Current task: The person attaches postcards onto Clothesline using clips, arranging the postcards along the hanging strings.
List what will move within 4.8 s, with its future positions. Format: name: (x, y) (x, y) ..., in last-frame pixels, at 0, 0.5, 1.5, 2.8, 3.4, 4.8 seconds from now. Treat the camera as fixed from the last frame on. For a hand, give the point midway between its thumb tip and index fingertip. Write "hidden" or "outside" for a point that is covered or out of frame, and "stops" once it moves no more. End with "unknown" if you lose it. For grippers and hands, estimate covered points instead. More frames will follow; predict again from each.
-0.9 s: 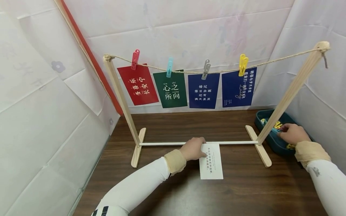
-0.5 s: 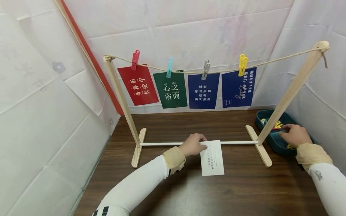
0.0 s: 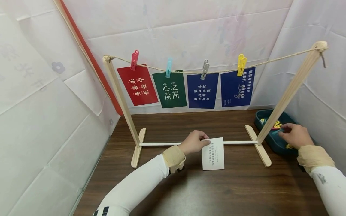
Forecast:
white postcard: (213, 154) (215, 143) (221, 132) (231, 122) (240, 117) (257, 103)
light blue clothespin: (282, 129) (283, 127) (285, 120) (285, 116) (285, 107) (293, 79)
left hand: (205, 142) (207, 133) (213, 122) (225, 111) (235, 106) (254, 90)
right hand: (278, 131) (280, 127) (284, 119) (285, 114) (288, 104) (295, 73)

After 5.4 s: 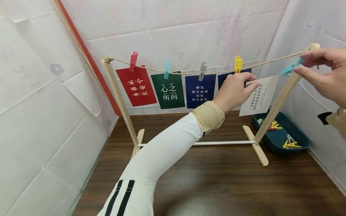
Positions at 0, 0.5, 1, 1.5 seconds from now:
white postcard: (259, 95) (264, 93) (267, 90) hidden
light blue clothespin: (292, 67) (293, 57) (289, 53) hidden
left hand: (255, 82) (261, 78) (265, 76) unknown
right hand: (294, 59) (301, 50) (297, 45) unknown

